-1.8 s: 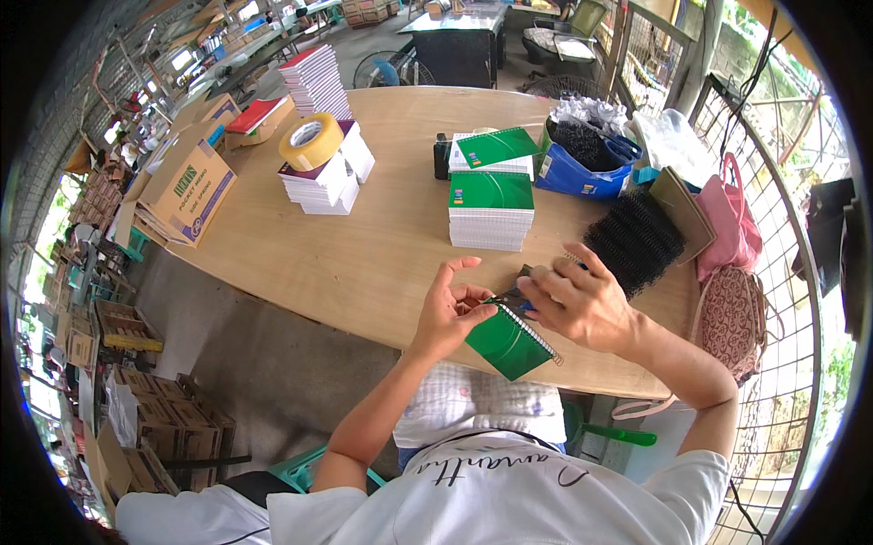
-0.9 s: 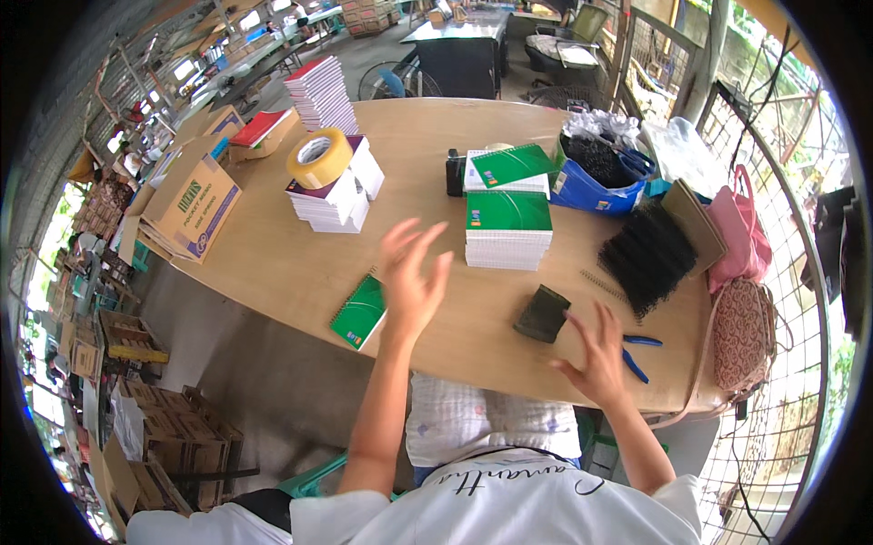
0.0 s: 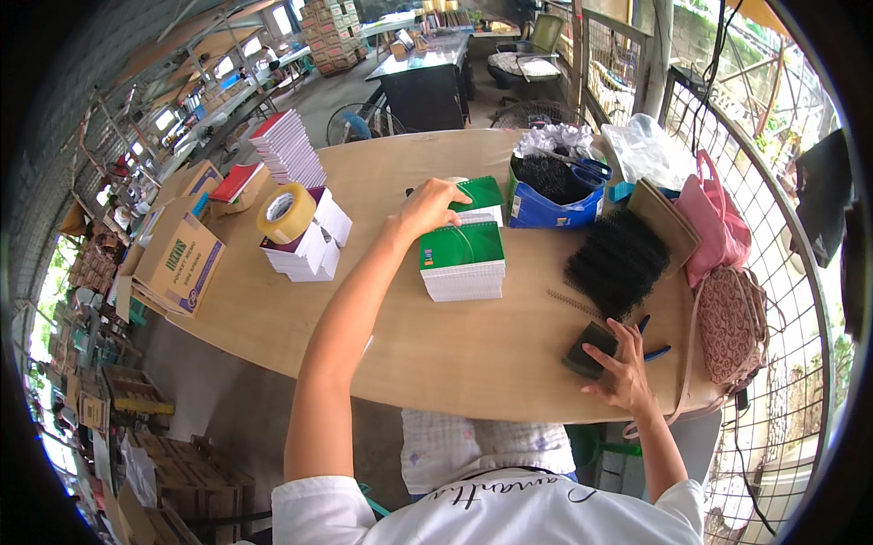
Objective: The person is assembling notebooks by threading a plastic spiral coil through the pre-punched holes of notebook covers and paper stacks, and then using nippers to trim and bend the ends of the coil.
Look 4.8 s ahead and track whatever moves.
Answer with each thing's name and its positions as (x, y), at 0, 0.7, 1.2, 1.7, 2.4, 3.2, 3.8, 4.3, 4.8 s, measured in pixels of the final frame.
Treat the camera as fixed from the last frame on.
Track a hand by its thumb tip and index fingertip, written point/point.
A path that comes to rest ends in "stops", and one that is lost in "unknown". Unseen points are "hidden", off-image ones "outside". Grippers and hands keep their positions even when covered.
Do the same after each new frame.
green spiral notebook: (476, 193) (465, 199) (467, 240) (500, 351) (496, 343) stops
black spiral coil: (573, 302) (573, 302) (573, 302) (573, 302) (564, 299) (565, 329) (548, 328) (541, 325) (535, 326)
left hand: (456, 219)/(467, 198) (449, 208)/(456, 194) (439, 244)/(403, 200) (479, 353)/(482, 328) (492, 344)/(485, 335) (494, 340)/(485, 334) (491, 337)/(483, 332) (491, 338)/(484, 332) (494, 337)/(490, 331)
right hand: (582, 392)/(588, 349) (514, 182)/(517, 186) (514, 249)/(518, 232) (534, 328)/(525, 330) (563, 294)/(568, 285) (541, 340)/(538, 330) (535, 334)/(534, 326) (527, 339)/(526, 322) (531, 345)/(521, 320)

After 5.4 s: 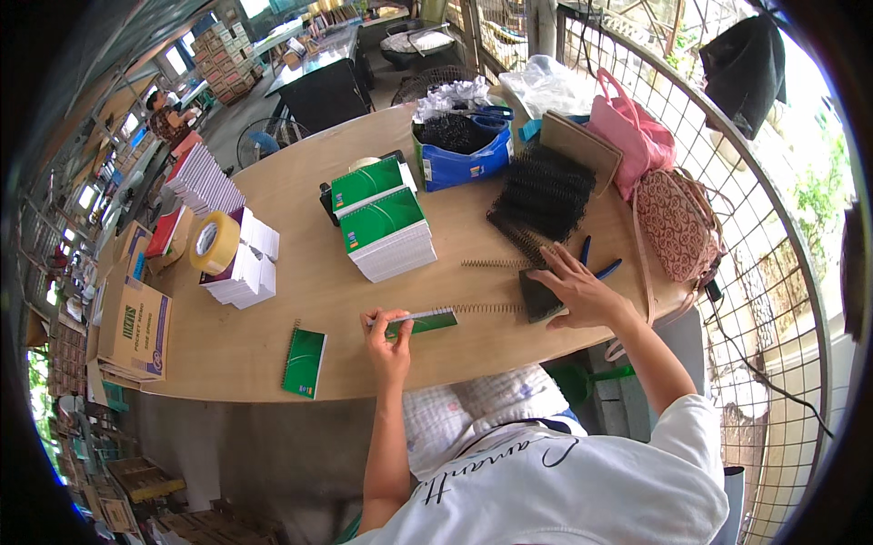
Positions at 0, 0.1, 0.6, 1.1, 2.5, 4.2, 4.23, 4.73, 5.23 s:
green spiral notebook: (423, 322) (425, 320) (447, 324) (455, 326) (437, 327) (424, 353) (423, 355) (306, 357) (298, 359)
blue-handled nippers: (596, 262) (596, 262) (596, 262) (596, 262) (596, 262) (432, 300) (431, 301) (549, 310) (573, 287)
dark green curved rubber pad: (539, 294) (545, 290) (476, 306) (475, 298) (435, 309) stops
black spiral coil: (487, 309) (487, 297) (521, 322) (510, 320) (445, 307) (445, 340) (443, 342) hidden hidden
left hand: (415, 321)/(404, 316) (423, 318)/(406, 309) (454, 321)/(425, 313) (467, 323)/(434, 311) (412, 320)/(376, 291) (404, 322)/(401, 303) (394, 324)/(395, 308) (331, 343)/(314, 321) (336, 359)/(291, 341)
right hand: (548, 309)/(539, 281) (556, 310)/(542, 280) (484, 312)/(476, 304) (478, 292)/(468, 307) (606, 298)/(589, 267) (445, 311)/(444, 296) (449, 304)/(447, 288) (551, 315)/(545, 291) (567, 295)/(565, 268)

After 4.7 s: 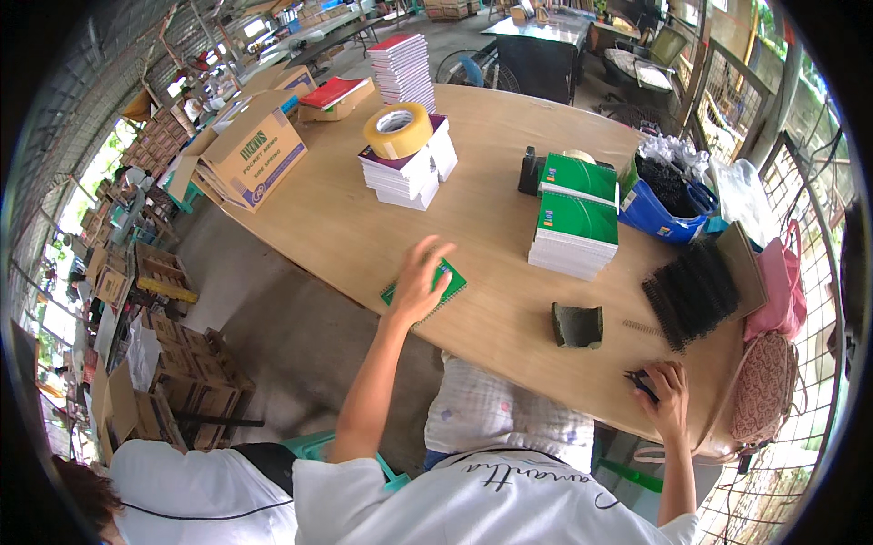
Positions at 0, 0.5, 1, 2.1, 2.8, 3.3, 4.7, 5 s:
green spiral notebook: (578, 218) (578, 218) (578, 218) (594, 220) (575, 225) (565, 327) stops
blue-handled nippers: (642, 386) (674, 382) (706, 378) stops
dark green curved rubber pad: (577, 326) (577, 326) (598, 299) (706, 388) stops
black spiral coil: (642, 327) (642, 327) (642, 327) (642, 327) (642, 327) (626, 323) (603, 336) (603, 339)
left hand: (450, 287)/(450, 259) (449, 306)/(420, 263) (574, 244)/(597, 216) (575, 240)/(593, 223) (556, 213)/(548, 168) (550, 321)/(553, 308) (557, 324)/(553, 316) (558, 326)/(557, 318)
right hand: (639, 391)/(650, 368) (661, 384)/(677, 362) (578, 324)/(585, 296) (616, 275)/(632, 255) (609, 242)/(633, 228) (632, 330)/(634, 317) (608, 346)/(608, 334) (601, 345)/(602, 335)

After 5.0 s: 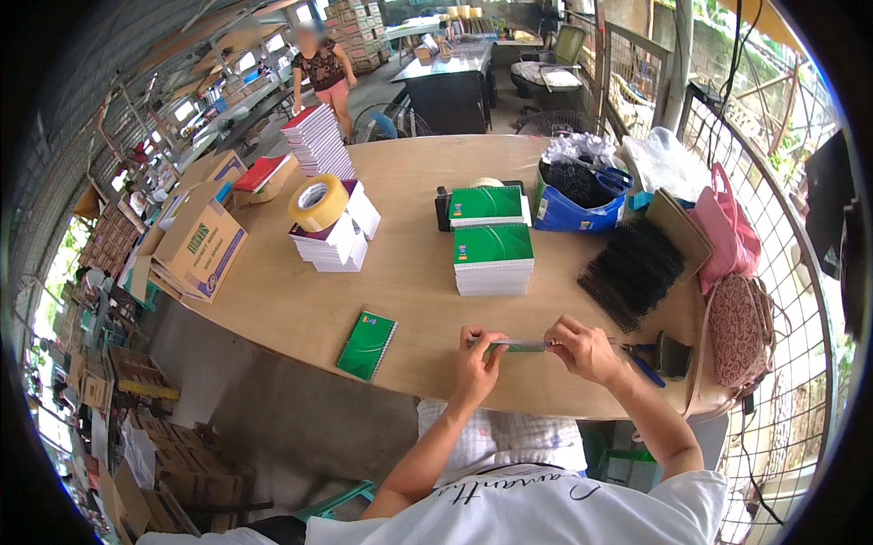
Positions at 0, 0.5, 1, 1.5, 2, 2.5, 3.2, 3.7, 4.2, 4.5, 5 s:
green spiral notebook: (516, 346) (499, 353) (518, 359) (518, 363) (523, 355) (525, 359) (534, 360) (536, 364) (537, 362) (545, 362) (548, 362)
dark green curved rubber pad: (672, 356) (672, 356) (611, 331) (554, 349) (546, 330) (572, 329) (565, 333) (556, 343) (537, 343) (543, 333) (549, 333)
black spiral coil: (557, 343) (565, 340) (583, 382) (569, 376) (560, 364) (565, 359) (575, 368) (564, 370) (553, 372) (557, 357) (563, 358)
left hand: (505, 344)/(501, 338) (496, 355)/(482, 344) (525, 360)/(498, 340) (528, 364)/(499, 341) (525, 358)/(501, 331) (511, 347)/(500, 339) (526, 351)/(514, 338) (523, 351)/(513, 340) (511, 346)/(504, 338) (514, 348)/(503, 330) (518, 348)/(505, 318)
right hand: (550, 350)/(547, 340) (604, 341)/(626, 322) (619, 341)/(614, 321) (559, 343)/(543, 343) (543, 340)/(545, 334) (588, 319)/(549, 328) (563, 334)/(550, 337) (556, 339)/(547, 345) (544, 343)/(541, 340) (539, 336)/(535, 336) (537, 348)/(541, 324)

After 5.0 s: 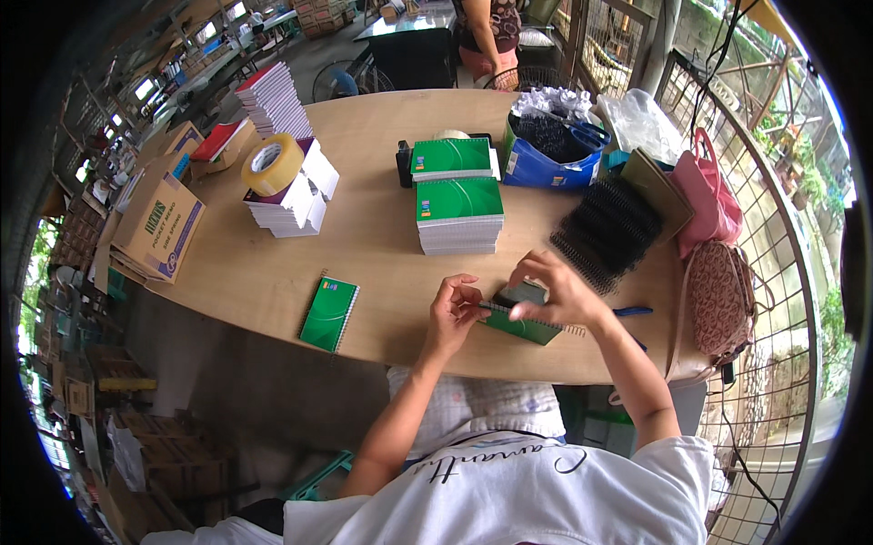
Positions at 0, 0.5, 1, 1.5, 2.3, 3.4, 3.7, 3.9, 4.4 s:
green spiral notebook: (521, 324) (518, 328) (507, 342) (481, 354) (321, 309) (346, 290) stops
green unbound notebook: (458, 199) (458, 199) (458, 199) (458, 199) (458, 199) (458, 199) (458, 199) (476, 194) (472, 189)
blue-handled nippers: (629, 319) (629, 319) (596, 313) (516, 272) (608, 324) (661, 322) stops
dark green curved rubber pad: (522, 294) (510, 307) (510, 307) (510, 307) (510, 307) (619, 320) stops
black spiral coil: (537, 320) (527, 314) (520, 321) (506, 333) (351, 318) hidden hidden hidden hidden
left hand: (488, 309)/(473, 278) (488, 308)/(468, 266) (484, 310)/(455, 255) (471, 314)/(443, 252) (298, 319)/(290, 307) (459, 221)/(476, 196) (460, 216)/(477, 197) (461, 221)/(478, 201) (459, 212)/(472, 191)
right hand: (509, 311)/(513, 284) (554, 311)/(564, 279) (594, 324)/(600, 297) (521, 300)/(495, 284) (611, 333)/(617, 311) (603, 348)/(620, 307) (559, 259)/(556, 238) (530, 216)/(528, 207) (490, 178)/(501, 180)

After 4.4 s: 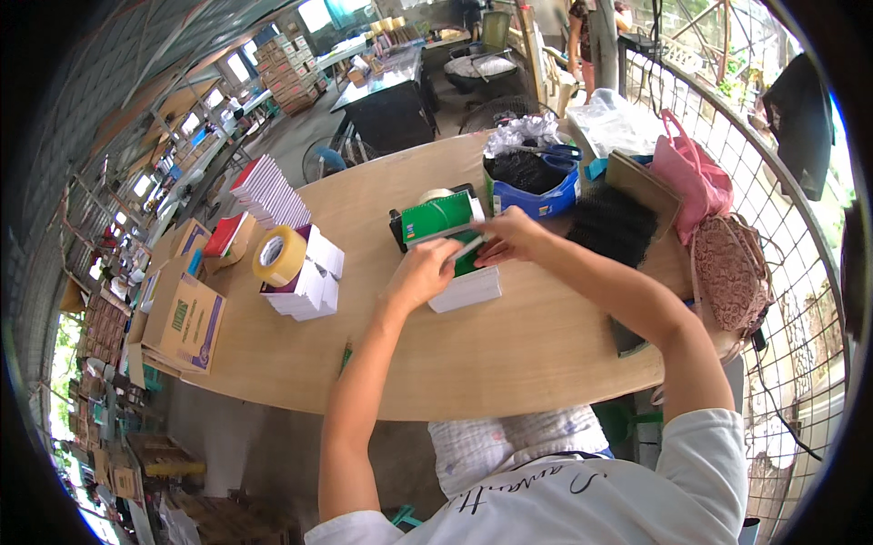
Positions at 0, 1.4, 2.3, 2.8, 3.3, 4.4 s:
green unbound notebook: (461, 244) (541, 286) (554, 393) (554, 396) (537, 356) (507, 359)
loose green notebook cover: hidden (501, 341) (501, 341) (506, 347) (439, 268) (439, 268)
left hand: (453, 269)/(460, 246) (416, 266)/(404, 234) (412, 272)/(408, 253) (482, 353)/(468, 329) (468, 303)/(445, 270) (511, 354)/(494, 345)
right hand: (474, 229)/(486, 227) (571, 285)/(571, 269) (566, 367)/(558, 354) (567, 365)/(560, 353) (568, 345)/(573, 332) (550, 334)/(540, 328)

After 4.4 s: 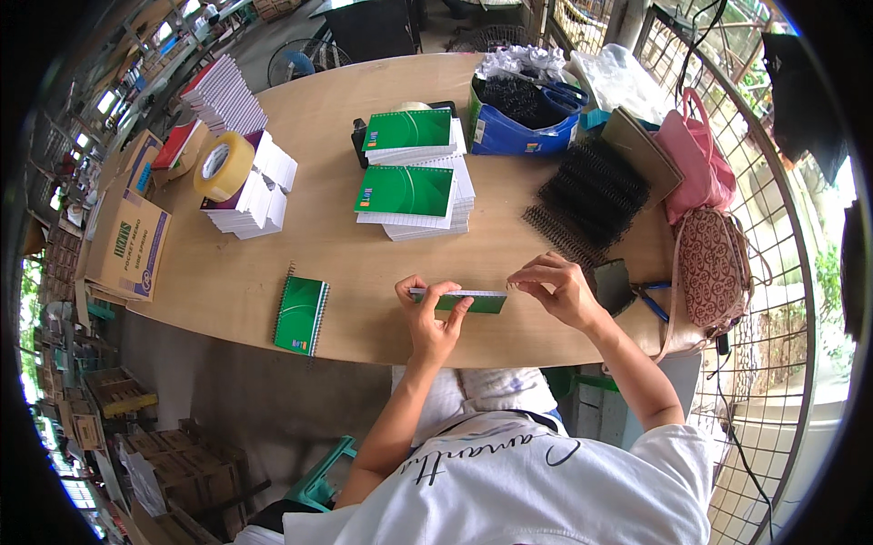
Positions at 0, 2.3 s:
black spiral coil: (522, 285) (498, 301)
right hand: (521, 288)/(512, 278) (495, 312)/(491, 279)

